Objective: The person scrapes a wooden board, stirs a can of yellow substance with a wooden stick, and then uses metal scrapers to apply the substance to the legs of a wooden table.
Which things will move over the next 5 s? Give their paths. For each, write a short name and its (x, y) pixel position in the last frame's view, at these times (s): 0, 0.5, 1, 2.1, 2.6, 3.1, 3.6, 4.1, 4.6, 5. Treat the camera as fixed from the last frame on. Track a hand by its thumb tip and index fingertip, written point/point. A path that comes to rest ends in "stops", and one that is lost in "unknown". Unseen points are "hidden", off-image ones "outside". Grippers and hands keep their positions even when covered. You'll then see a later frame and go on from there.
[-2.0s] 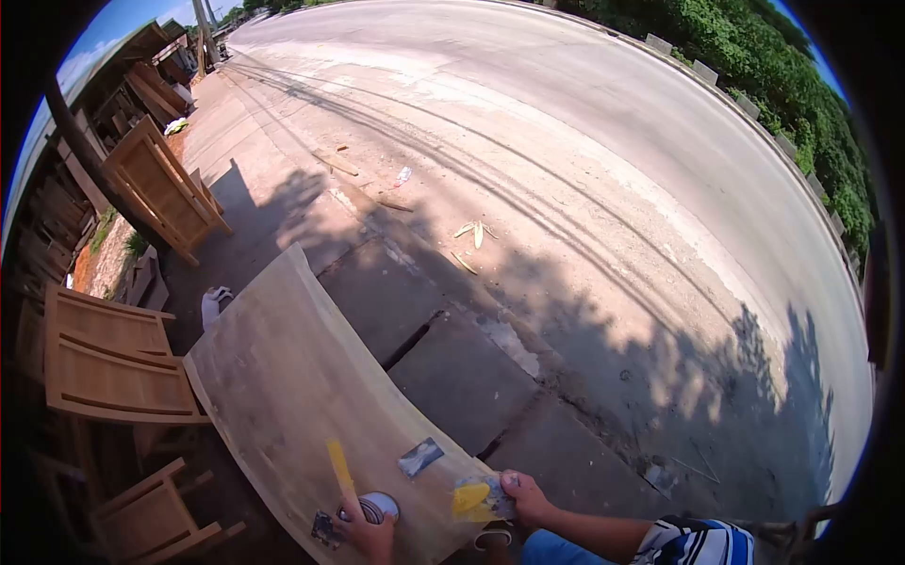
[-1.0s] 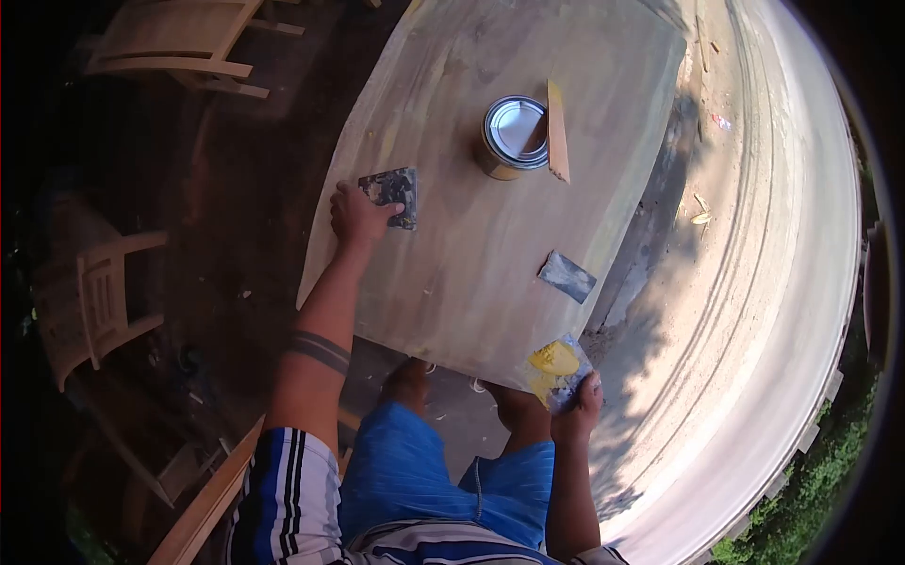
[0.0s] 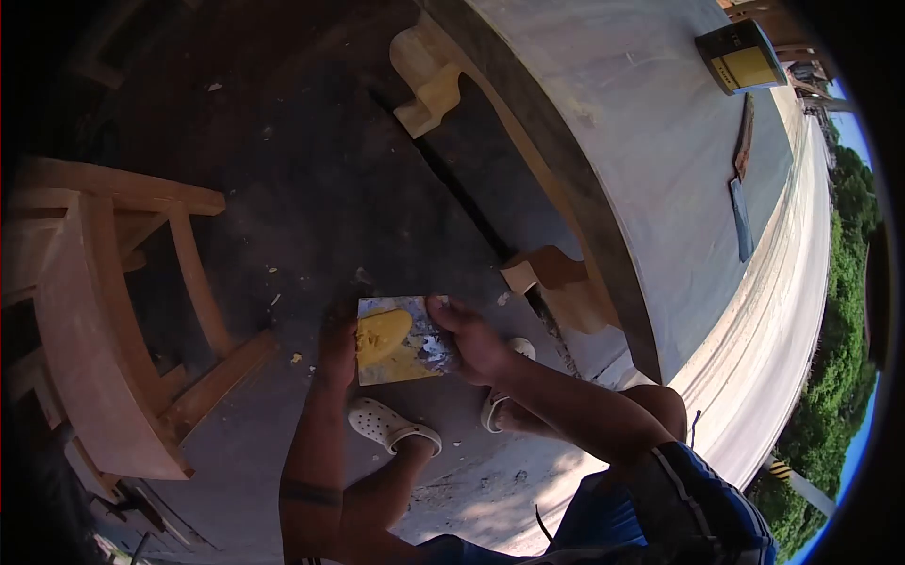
dark stained metal scraper: (421, 210) (415, 217) (432, 137) (548, 274) (575, 296) (504, 293) (485, 319) (508, 390) (552, 365) (559, 326)
metal scraper loaded with yellow putty: (404, 339) (489, 352) (495, 354) (498, 385) (492, 388) (510, 379) (551, 371) (534, 363) (541, 357) (548, 369)
left hand: (365, 306)/(367, 294) (416, 218)/(414, 211) (429, 151)/(432, 117) (572, 309)/(599, 288) (561, 337)/(590, 324) (490, 317)/(512, 306) (464, 329)/(496, 319) (490, 412)/(514, 393) (528, 369)/(561, 357) (532, 332)/(568, 333)
right hand: (432, 296)/(410, 313) (503, 319)/(492, 331) (512, 321)/(500, 335) (510, 353)/(498, 354) (503, 356)/(493, 353) (521, 348)/(513, 356) (575, 344)/(561, 349) (557, 341)/(542, 348) (559, 335)/(548, 343) (567, 350)/(555, 354)

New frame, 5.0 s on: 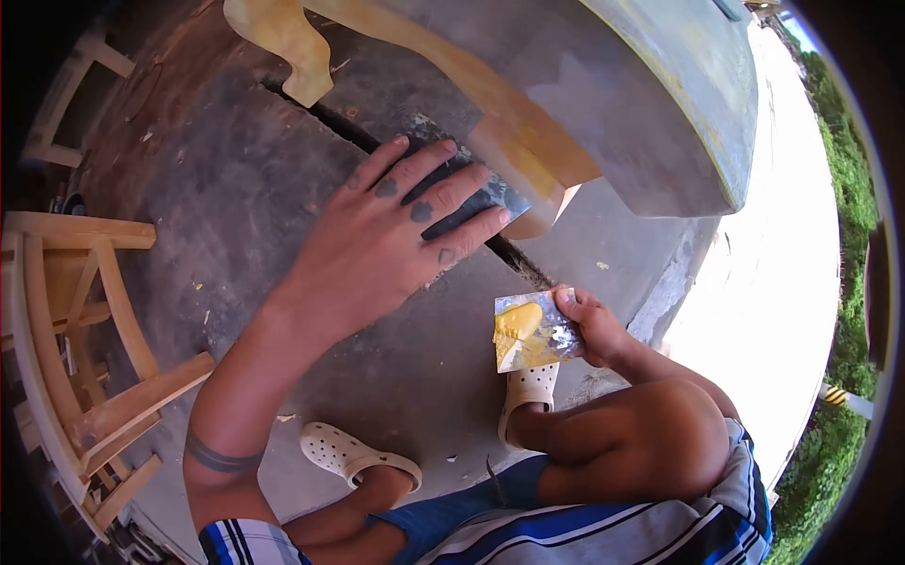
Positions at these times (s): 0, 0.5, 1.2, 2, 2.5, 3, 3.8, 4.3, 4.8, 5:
dark stained metal scraper: (455, 186) (468, 153) (451, 132) (428, 192) (453, 253) (470, 259) (517, 234) (482, 268) (460, 237) (453, 242)
metal scraper loaded with yellow putty: (536, 331) (532, 335) (533, 334) (536, 334) (656, 286) (651, 321) (668, 296) (677, 302) (690, 292) (692, 291)
left hand: (435, 238)/(505, 216) (446, 206)/(509, 183) (433, 189)/(506, 153) (411, 242)/(465, 218) (458, 260)/(446, 235) (469, 270)/(446, 232) (524, 274)/(493, 197) (501, 296)/(458, 228) (461, 250)/(447, 213) (457, 260)/(445, 212)
right hand: (557, 291)/(541, 304) (553, 294)/(538, 307) (554, 293)/(538, 305) (558, 292)/(542, 306) (675, 244)/(653, 245) (659, 248)/(648, 265) (672, 220)/(665, 240) (679, 220)/(672, 243) (688, 230)/(681, 251) (691, 230)/(685, 250)

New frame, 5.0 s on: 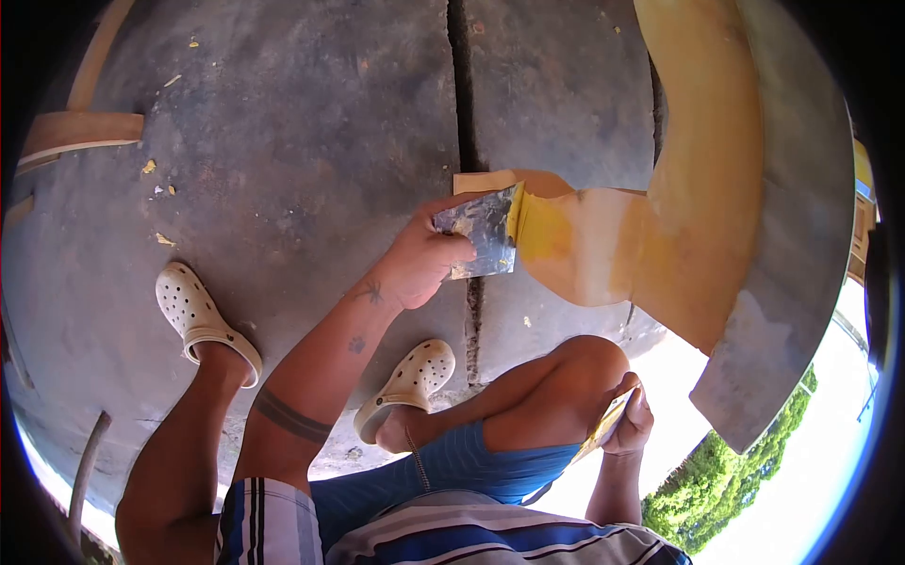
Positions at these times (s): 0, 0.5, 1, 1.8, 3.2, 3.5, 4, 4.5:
dark stained metal scraper: (484, 233) (600, 284) (593, 336) (601, 226) (636, 232) (656, 206) (630, 216) (488, 206)
metal scraper loaded with yellow putty: (605, 424) (613, 417) (608, 420) (599, 440) (541, 469) (541, 468) (543, 464) (545, 475)
left hand: (475, 252)/(500, 202) (577, 326)/(610, 245) (561, 341)/(603, 259) (557, 286)/(607, 294) (570, 274)/(621, 284) (591, 273)/(620, 272) (569, 262)/(618, 272) (452, 234)/(488, 244)
right hand: (641, 387)/(624, 393) (652, 385)/(634, 387) (647, 380)/(628, 383) (643, 397)/(623, 402) (598, 448)/(576, 446) (598, 447)/(575, 443) (602, 441)/(579, 436) (605, 454)/(584, 445)

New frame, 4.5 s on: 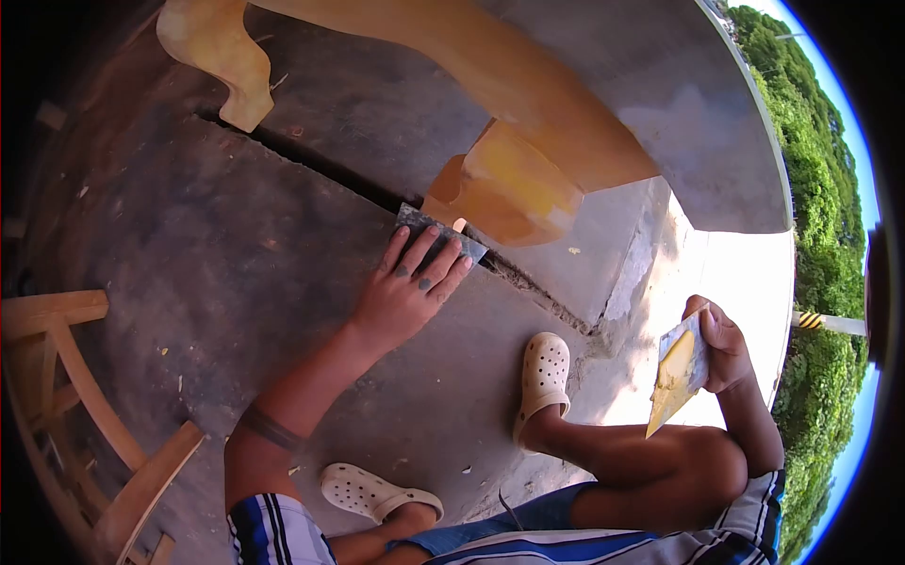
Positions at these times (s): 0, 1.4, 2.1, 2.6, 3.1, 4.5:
dark stained metal scraper: (438, 240) (496, 217) (532, 231) (504, 208) (496, 226) (468, 233)
left hand: (441, 284)/(468, 264) (504, 268)/(522, 250) (500, 284)/(571, 250) (507, 255)/(535, 245) (471, 253)/(536, 200) (466, 267)/(497, 256)
right hand: (709, 309)/(687, 319) (718, 322)/(694, 334) (720, 314)/(696, 327) (712, 318)/(695, 332) (714, 323)/(693, 337) (714, 323)/(693, 339)

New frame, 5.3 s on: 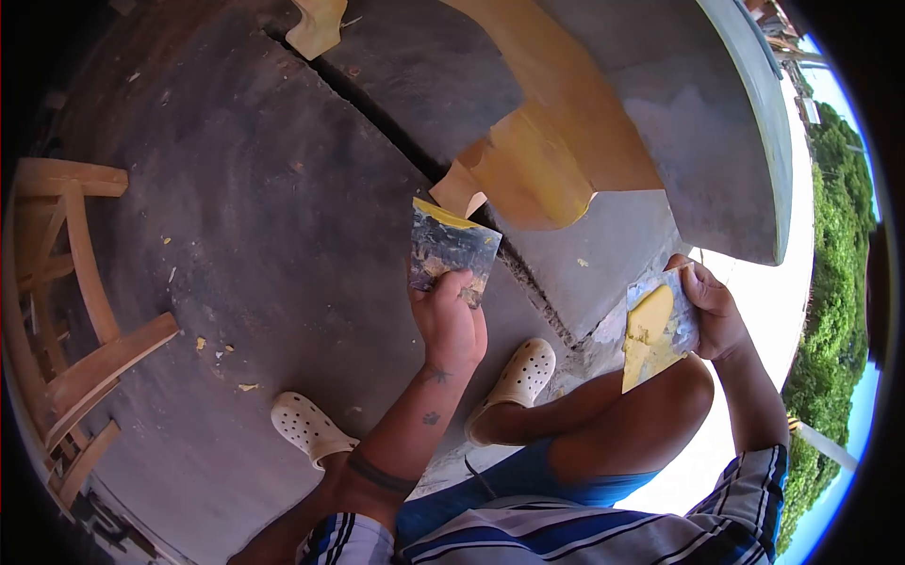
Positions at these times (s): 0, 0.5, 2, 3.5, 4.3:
dark stained metal scraper: (452, 251) (532, 477) (534, 243) (620, 263) (551, 264)
metal scraper loaded with yellow putty: (659, 328) (532, 343) (670, 208) (661, 187) (652, 205)
left hand: (466, 275)/(435, 236) (527, 481)/(526, 463) (567, 277)/(525, 225) (610, 316)/(604, 221) (556, 308)/(539, 223)
right hand: (688, 264)/(667, 279) (586, 286)/(548, 308) (701, 208)/(677, 189) (684, 195)/(658, 176) (691, 201)/(667, 177)

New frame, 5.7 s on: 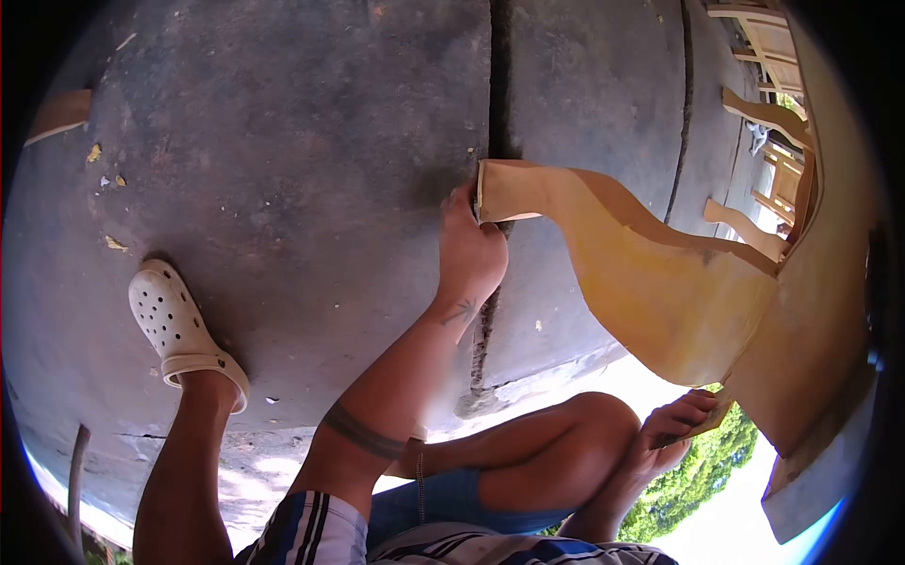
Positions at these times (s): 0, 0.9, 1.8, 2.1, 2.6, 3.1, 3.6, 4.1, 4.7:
dark stained metal scraper: (477, 195) (457, 196) (532, 214) (529, 220) (498, 231) (507, 270) (473, 214) (467, 215) (491, 199)
left hand: (479, 228)/(475, 183) (453, 221)/(461, 186) (515, 245)/(524, 187) (521, 262)/(534, 207) (485, 260)/(508, 212) (495, 307)/(502, 252) (473, 248)/(475, 200) (463, 239)/(478, 195) (483, 227)/(499, 182)

